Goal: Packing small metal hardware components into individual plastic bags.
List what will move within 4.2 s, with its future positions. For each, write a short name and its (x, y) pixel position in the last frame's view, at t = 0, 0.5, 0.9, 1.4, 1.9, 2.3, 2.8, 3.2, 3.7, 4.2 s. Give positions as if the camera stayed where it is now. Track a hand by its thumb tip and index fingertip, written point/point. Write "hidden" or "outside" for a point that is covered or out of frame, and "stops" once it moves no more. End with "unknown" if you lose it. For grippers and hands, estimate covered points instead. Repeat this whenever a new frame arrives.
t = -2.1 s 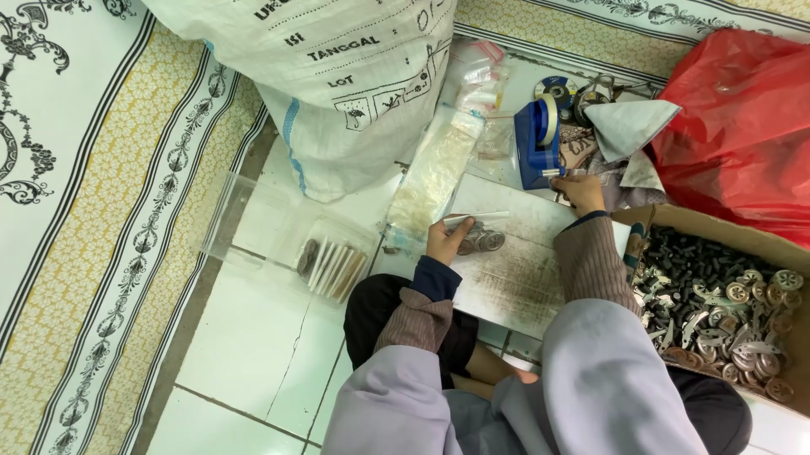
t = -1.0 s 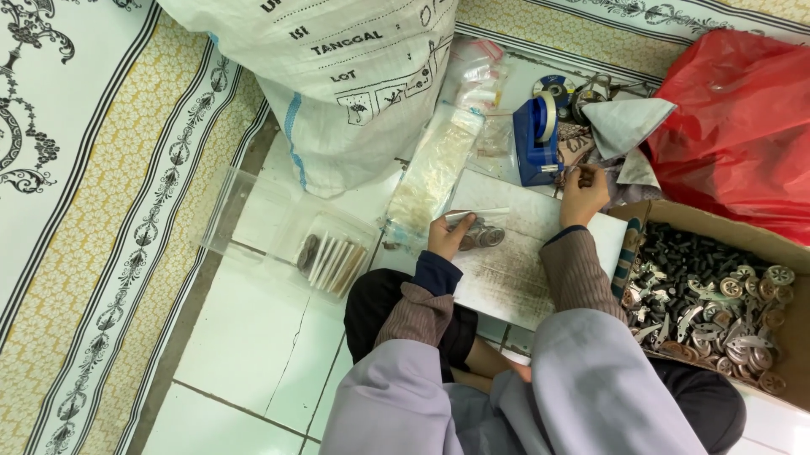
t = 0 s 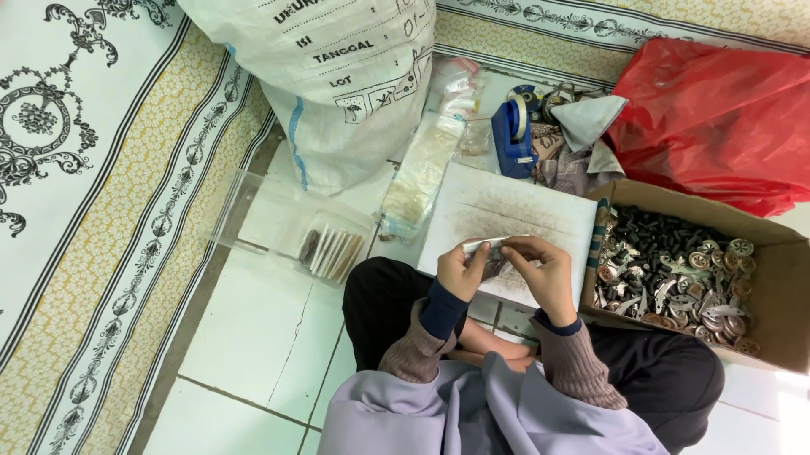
small clear bag of metal parts: (489, 255) (495, 260) (508, 259) (520, 271) (525, 279) (521, 280) (520, 282) (521, 282) (519, 280) (471, 278)
left hand: (485, 244)/(488, 248) (496, 250)/(498, 250) (497, 250)/(501, 253) (506, 256)/(504, 273) (527, 270)/(520, 272) (522, 270)/(512, 275) (528, 288)/(519, 278) (523, 282)/(518, 276) (519, 276)/(518, 277) (475, 274)/(473, 272)
right hand: (505, 250)/(505, 242) (510, 251)/(509, 244) (515, 252)/(542, 225) (518, 280)/(541, 225) (537, 261)/(547, 232) (557, 253)/(556, 235) (546, 264)/(547, 241) (533, 277)/(529, 268) (530, 279)/(530, 266) (488, 275)/(482, 266)

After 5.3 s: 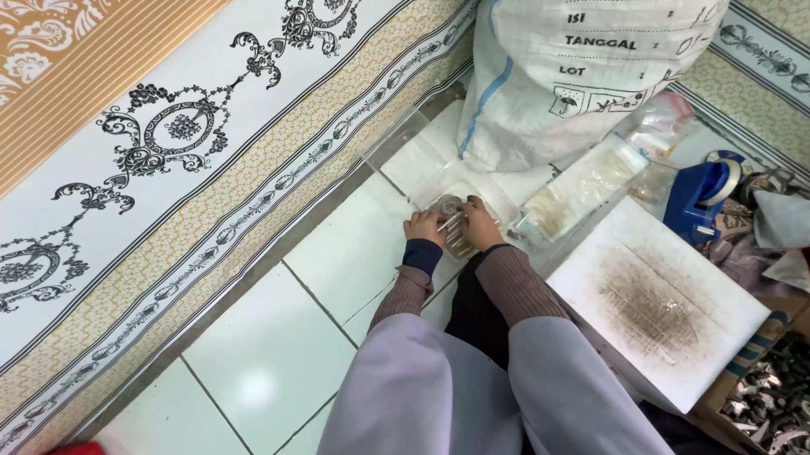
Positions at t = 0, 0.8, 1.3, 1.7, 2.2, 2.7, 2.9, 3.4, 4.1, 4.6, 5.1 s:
round metal disc: hidden hidden hidden hidden hidden hidden hidden (744, 389) (736, 377) (617, 296) (623, 301)
left hand: (445, 230)/(443, 223) (447, 224)/(447, 223) (454, 222)/(450, 215) (562, 235)/(565, 226) (735, 371)/(752, 363) (702, 387)/(716, 367) (677, 372)/(688, 359) (746, 385)/(725, 380) (722, 376)/(731, 365) (616, 299)/(613, 287) (688, 342)/(705, 326)
right hand: (465, 218)/(459, 205) (466, 219)/(460, 206) (504, 210)/(502, 198) (625, 250)/(632, 236) (806, 405)/outside (730, 416)/(741, 420) (698, 418)/(706, 416) (741, 398)/(750, 387) (736, 388)/(756, 380) (620, 309)/(630, 298) (735, 361)/(752, 352)

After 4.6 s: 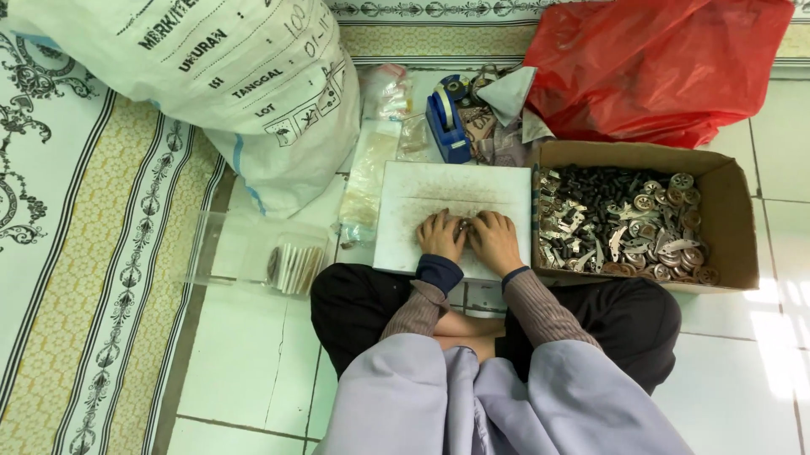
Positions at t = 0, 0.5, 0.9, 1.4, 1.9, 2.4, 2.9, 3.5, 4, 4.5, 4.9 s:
round metal disc: hidden hidden hidden hidden hidden hidden hidden (583, 222) (587, 216) (506, 247) (484, 252)
left hand: (466, 227)/(459, 219) (526, 220)/(522, 202) (556, 232)/(557, 220) (553, 229)/(554, 231) (596, 228)/(596, 216) (597, 244)/(595, 237) (594, 239)/(593, 232) (582, 225)/(577, 211) (587, 216)/(588, 209) (509, 246)/(505, 236) (486, 252)/(480, 245)
right hand: (471, 233)/(472, 220) (558, 211)/(564, 195) (586, 232)/(589, 226) (576, 237)/(583, 226) (632, 234)/(652, 218) (627, 244)/(644, 228) (626, 232)/(644, 234) (604, 224)/(603, 217) (601, 218)/(601, 213) (521, 249)/(526, 235) (496, 251)/(502, 239)

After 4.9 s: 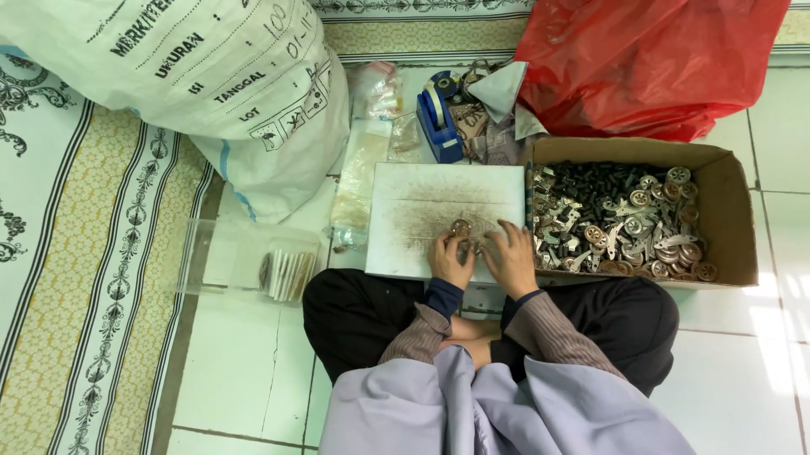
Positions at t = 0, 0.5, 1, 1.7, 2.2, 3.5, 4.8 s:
round metal disc: hidden hidden hidden (546, 221) (485, 227) (498, 216) (498, 216)
round metal disc: hidden hidden hidden hidden hidden (596, 219) (498, 244)
left hand: (472, 247)/(466, 239) (589, 232)/(587, 218) (573, 228)/(576, 211) (540, 229)/(547, 227) (479, 243)/(484, 237) (583, 229)/(581, 216) (492, 265)/(497, 247)
right hand: (482, 245)/(487, 233) (600, 212)/(610, 205) (591, 225)/(600, 210) (557, 224)/(553, 221) (502, 241)/(489, 227) (597, 228)/(607, 215) (512, 252)/(504, 247)

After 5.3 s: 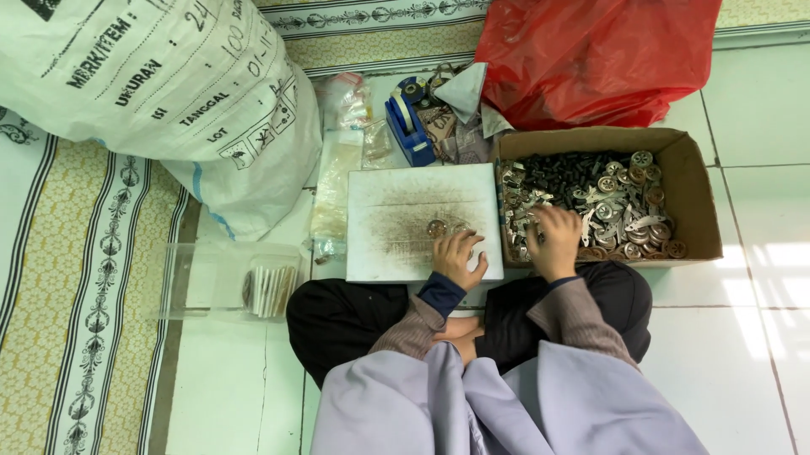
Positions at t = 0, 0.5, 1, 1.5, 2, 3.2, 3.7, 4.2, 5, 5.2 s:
round metal disc: hidden hidden (566, 202) (506, 227) (487, 233) (481, 230) stops
round metal disc: hidden hidden hidden hidden hidden hidden hidden (583, 202) (574, 196) (567, 198)
left hand: (485, 253)/(485, 236) (561, 229)/(564, 214) (567, 212)/(563, 197) (496, 237)/(497, 236) (470, 256)/(472, 237) (559, 225)/(559, 206) (557, 224)/(561, 210) (570, 209)/(562, 197) (564, 209)/(553, 193) (564, 197)/(564, 191)
right hand: (531, 222)/(527, 212) (556, 226)/(561, 209) (571, 206)/(578, 202) (519, 230)/(507, 227) (496, 241)/(479, 233) (586, 211)/(596, 197) (585, 212)/(597, 199) (589, 197)/(599, 191) (585, 194)/(587, 192) (575, 195)/(576, 197)

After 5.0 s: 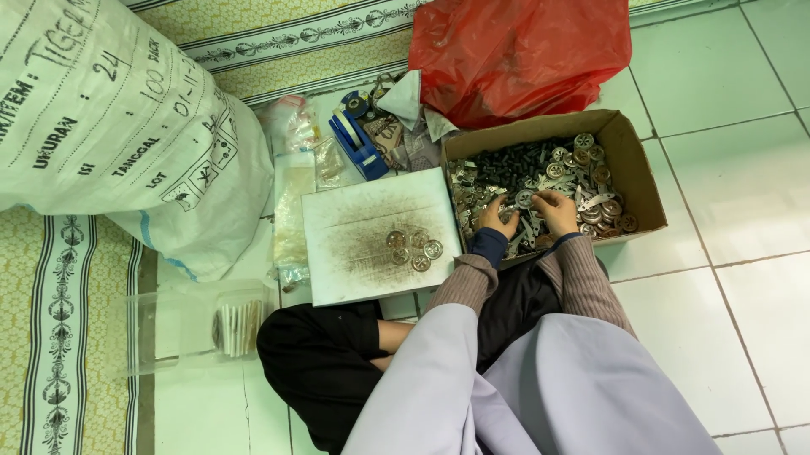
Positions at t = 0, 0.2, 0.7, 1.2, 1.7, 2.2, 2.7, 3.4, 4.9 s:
round metal disc: (524, 198) (517, 202) (509, 199) (509, 198) (508, 199) (512, 200) (512, 203) (400, 270) (393, 267)
left hand: (517, 212)/(506, 198) (514, 201)/(514, 196) (510, 200)/(507, 203) (508, 196)/(504, 197) (505, 196)/(504, 197) (506, 194)/(507, 194) (506, 205)/(507, 200) (384, 273)/(387, 265) (501, 203)/(497, 193)
right hand: (533, 196)/(536, 193) (524, 198)/(526, 200) (510, 217)/(514, 194) (511, 216)/(513, 191) (509, 216)/(513, 193) (511, 212)/(516, 191) (517, 208)/(517, 203) (411, 277)/(396, 274) (509, 201)/(512, 197)

